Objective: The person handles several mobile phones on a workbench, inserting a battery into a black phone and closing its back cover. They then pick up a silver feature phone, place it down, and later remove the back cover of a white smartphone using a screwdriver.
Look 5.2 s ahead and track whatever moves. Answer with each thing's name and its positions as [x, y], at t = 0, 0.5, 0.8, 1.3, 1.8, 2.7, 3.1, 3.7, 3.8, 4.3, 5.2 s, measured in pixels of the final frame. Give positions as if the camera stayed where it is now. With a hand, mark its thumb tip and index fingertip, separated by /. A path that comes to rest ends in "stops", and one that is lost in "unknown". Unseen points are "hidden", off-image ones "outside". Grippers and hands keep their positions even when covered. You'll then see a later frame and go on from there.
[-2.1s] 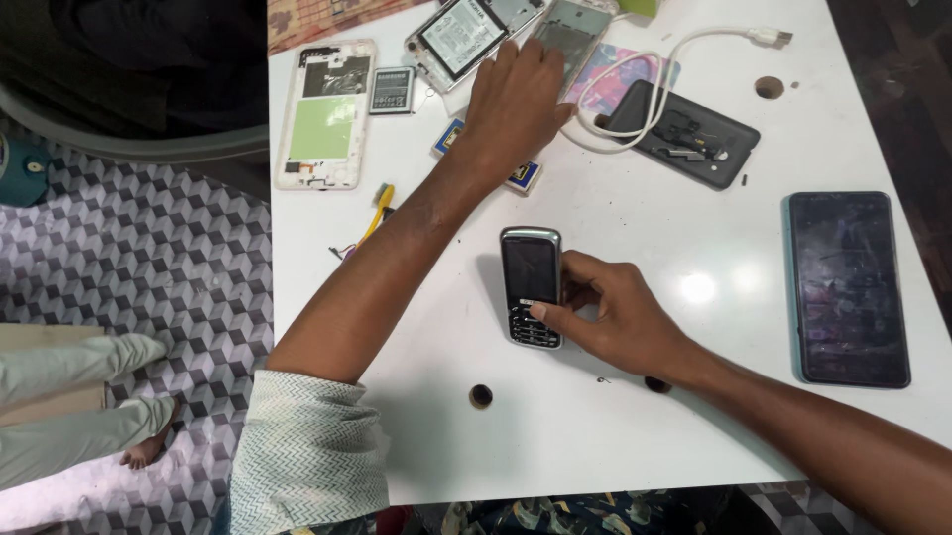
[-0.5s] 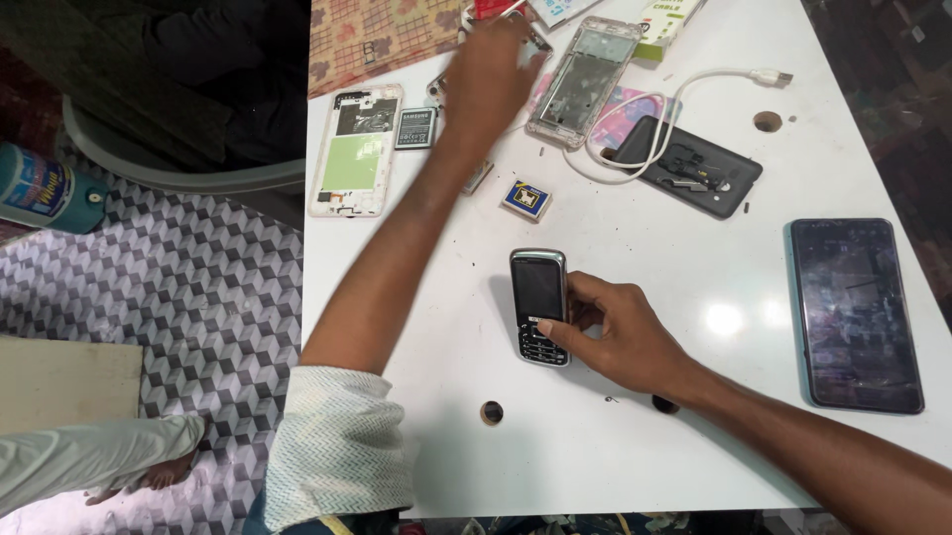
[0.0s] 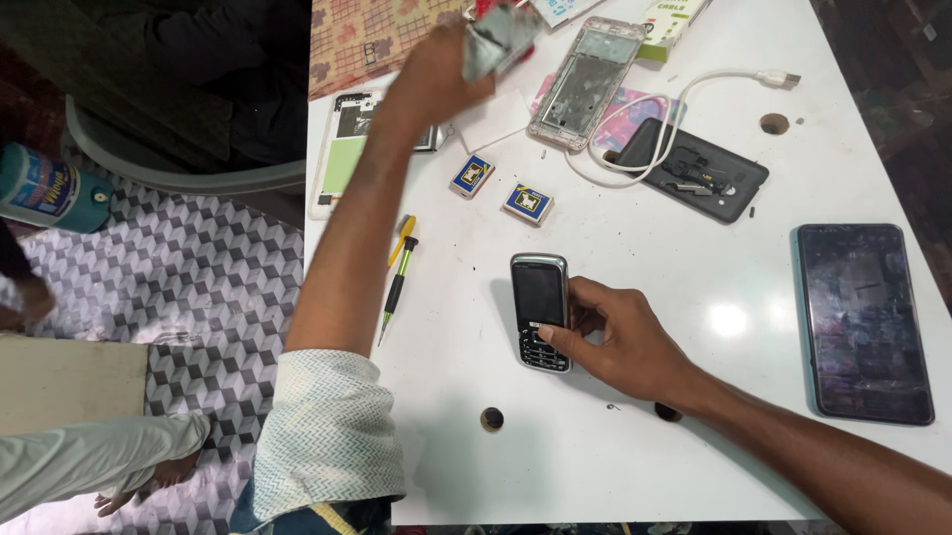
silver and black keypad phone: [541, 312] [546, 310] [546, 313] [545, 312] [553, 307] [554, 294] [636, 147] [605, 30] [601, 30] [584, 50] [584, 50]
opened Nokia smartphone with exposed battery: [491, 48] [426, 10] [510, 69] [519, 76] [502, 86] stops
left hand: [490, 74]/[464, 12] [461, 35]/outside [507, 107]/[477, 51] [513, 109]/[488, 72] [460, 308]/[465, 281] [499, 364]/[497, 300] [503, 363]/[505, 308] [511, 364]/[527, 322] [510, 365]/[524, 324] [417, 315]/[427, 318] outside
right hand: [544, 334]/[546, 315] [548, 335]/[550, 312] [549, 338]/[551, 316] [549, 337]/[550, 314] [558, 332]/[552, 305] [554, 325]/[554, 287] [636, 170]/[661, 131] [616, 18]/[647, 9] [613, 14]/[645, 4] outside [467, 90]/[502, 71]

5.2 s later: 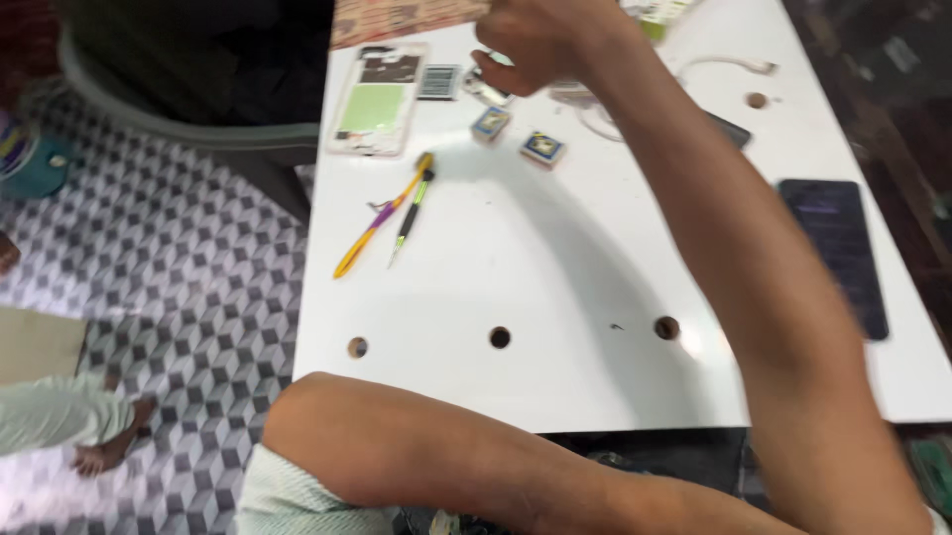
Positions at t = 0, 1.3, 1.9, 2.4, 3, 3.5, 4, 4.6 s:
yellow and purple toothbrush: [384, 214] [384, 214] [432, 162] [422, 157] [412, 155] stops
green and black screwdriver: [411, 215] [411, 215] [443, 155] [428, 156] [415, 189] [415, 189] [415, 189] [424, 160]
left hand: outside [373, 130]/[376, 110] [431, 176]/[416, 163] [424, 180]/[411, 159] [521, 234]/[540, 198] outside [779, 325]/[913, 377] [432, 182]/[414, 156]
right hand: [481, 64]/[517, 50] [597, 469]/[570, 455] [555, 463]/[543, 443] [558, 472]/[543, 455] [557, 470]/[567, 444] [542, 160]/[538, 149] unknown

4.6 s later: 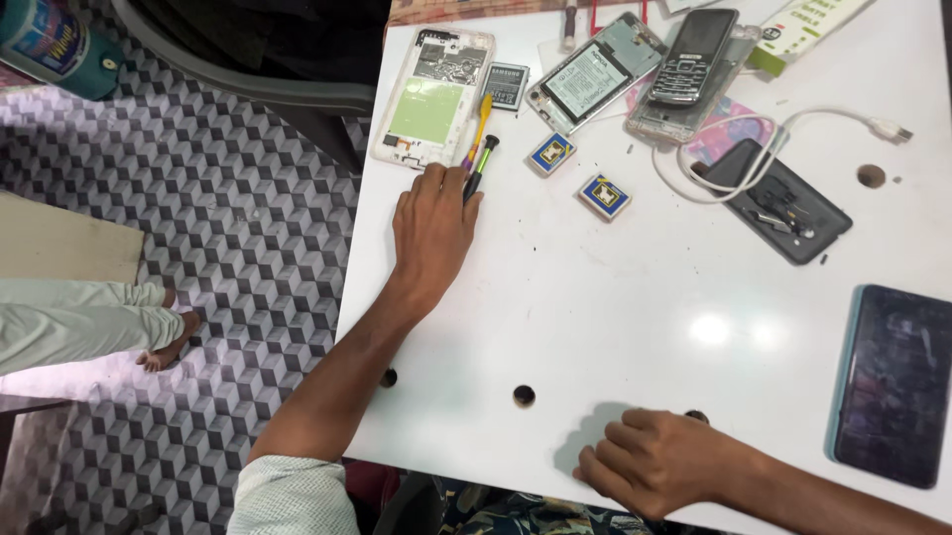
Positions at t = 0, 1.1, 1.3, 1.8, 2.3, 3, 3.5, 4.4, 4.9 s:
yellow and purple toothbrush: [470, 156] [470, 156] [470, 156] [470, 156] [470, 156] [479, 176] [490, 171] [506, 182] [496, 174]
green and black screwdriver: [476, 175] [414, 150] [417, 135] [453, 164] [466, 162] [485, 144] stops
left hand: [481, 199]/[466, 173] [413, 159]/[421, 139] [424, 161]/[418, 119] [450, 184]/[449, 162] [451, 191]/[455, 162] [472, 206]/[464, 191] [471, 197]/[472, 189] [495, 201]/[490, 189] [487, 189]/[481, 209]
right hand: [588, 469]/[602, 452] [628, 488]/[610, 466] [637, 494]/[612, 472] [640, 492]/[618, 474] [640, 494]/[618, 477] [636, 498]/[612, 478] [636, 500]/[611, 475] [612, 475]/[652, 467] [618, 472]/[663, 471]

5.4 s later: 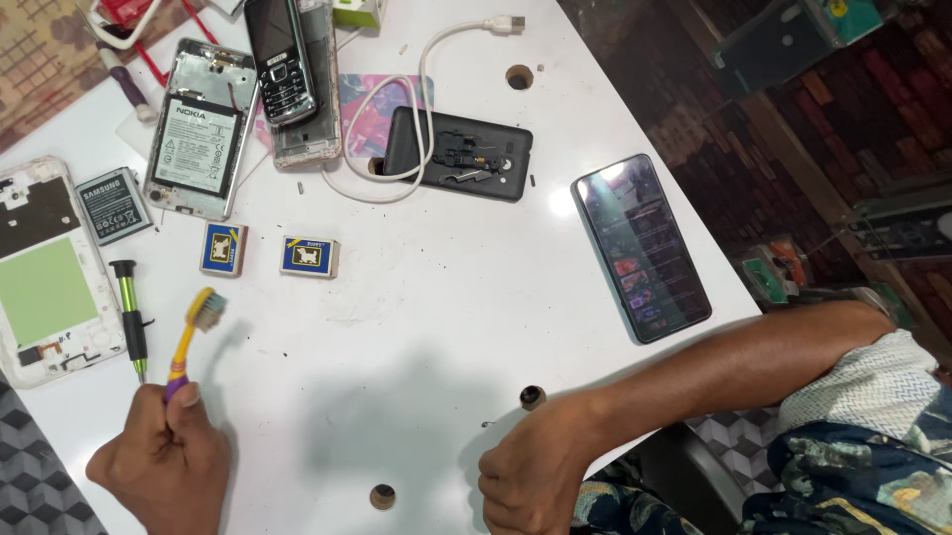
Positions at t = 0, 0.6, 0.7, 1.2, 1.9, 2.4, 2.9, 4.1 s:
yellow and purple toothbrush: [177, 383] [125, 401] [115, 413] [22, 402] [103, 383] [37, 398] outside outside
left hand: [183, 382]/[180, 432] [137, 398]/[122, 373] [125, 401]/[94, 370] [76, 416]/outside [117, 397]/[86, 382] [87, 383]/[24, 401] [36, 393]/outside [28, 390]/[3, 388]
right hand: [502, 514]/[522, 487] [483, 528]/[500, 490] [481, 533]/[494, 491] [513, 503]/[496, 487] [417, 393]/[350, 321] [276, 132]/[136, 115] [278, 120]/[141, 112] [212, 94]/[146, 77]

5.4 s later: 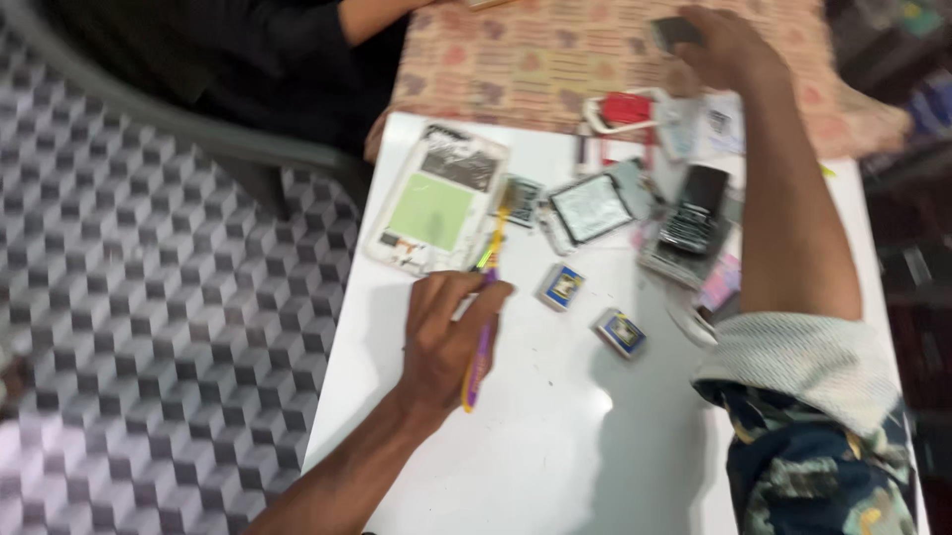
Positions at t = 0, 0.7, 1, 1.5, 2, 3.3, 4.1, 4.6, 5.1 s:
yellow and purple toothbrush: [488, 297] [501, 296] [487, 301] [474, 286] [504, 305] [495, 286] [498, 283] [533, 309] [571, 259]
black smartphone: [677, 33] [722, 73] [749, 97] [808, 150] [599, 505] [626, 471] [623, 459] [621, 456] [630, 468]
blue matchbox: [620, 331] [620, 331] [620, 331] [620, 331] [620, 331] [620, 331] [620, 331] [620, 331] [610, 305]
left hand: [490, 302]/[504, 284] [504, 302]/[517, 282] [491, 311]/[509, 292] [496, 314]/[511, 295] [485, 339]/[534, 317] [492, 332]/[535, 304] [486, 332]/[536, 292] [543, 355]/[567, 330] [614, 326]/[601, 281]
right hand: [673, 49]/[678, 6] [690, 64]/[698, 53] unknown

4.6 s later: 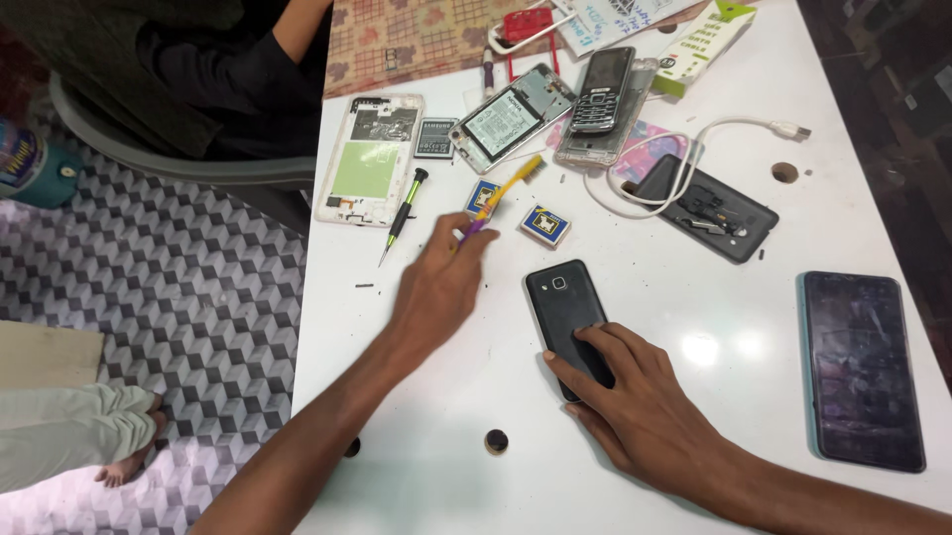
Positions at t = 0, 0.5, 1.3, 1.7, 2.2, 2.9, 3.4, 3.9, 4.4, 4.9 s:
yellow and purple toothbrush: [473, 227] [503, 175] [450, 226] [433, 177] [410, 153] [467, 156] [483, 179] [410, 286] [401, 286] [401, 286]
black smartphone: [571, 327] [577, 333] [588, 344] [581, 342] [580, 341] [579, 338] [575, 340] [568, 344] [559, 348] [540, 322]
blue matchbox: [482, 199] [482, 199] [482, 199] [469, 205] [452, 178] hidden hidden [433, 194] [438, 202] [543, 370]
blue matchbox: [543, 224] [530, 199] [516, 196] [516, 196] [516, 196] [511, 173] [517, 213] [501, 226] stops
left hand: [479, 260]/[490, 231] [546, 218]/[520, 181] [462, 260]/[471, 231] [485, 223]/[454, 185] [469, 198]/[435, 150] [525, 194]/[480, 166] [517, 237]/[493, 187] [423, 278]/[417, 268] [438, 225]/[440, 171] [534, 403]/[541, 341]
right hand: [572, 415]/[547, 358] [572, 415]/[555, 366] [570, 426]/[577, 350] [571, 428]/[569, 351] [570, 424]/[568, 348] [568, 423]/[567, 349] [568, 422]/[563, 349] [566, 429]/[557, 354] [568, 432]/[569, 352] [578, 408]/[565, 344]

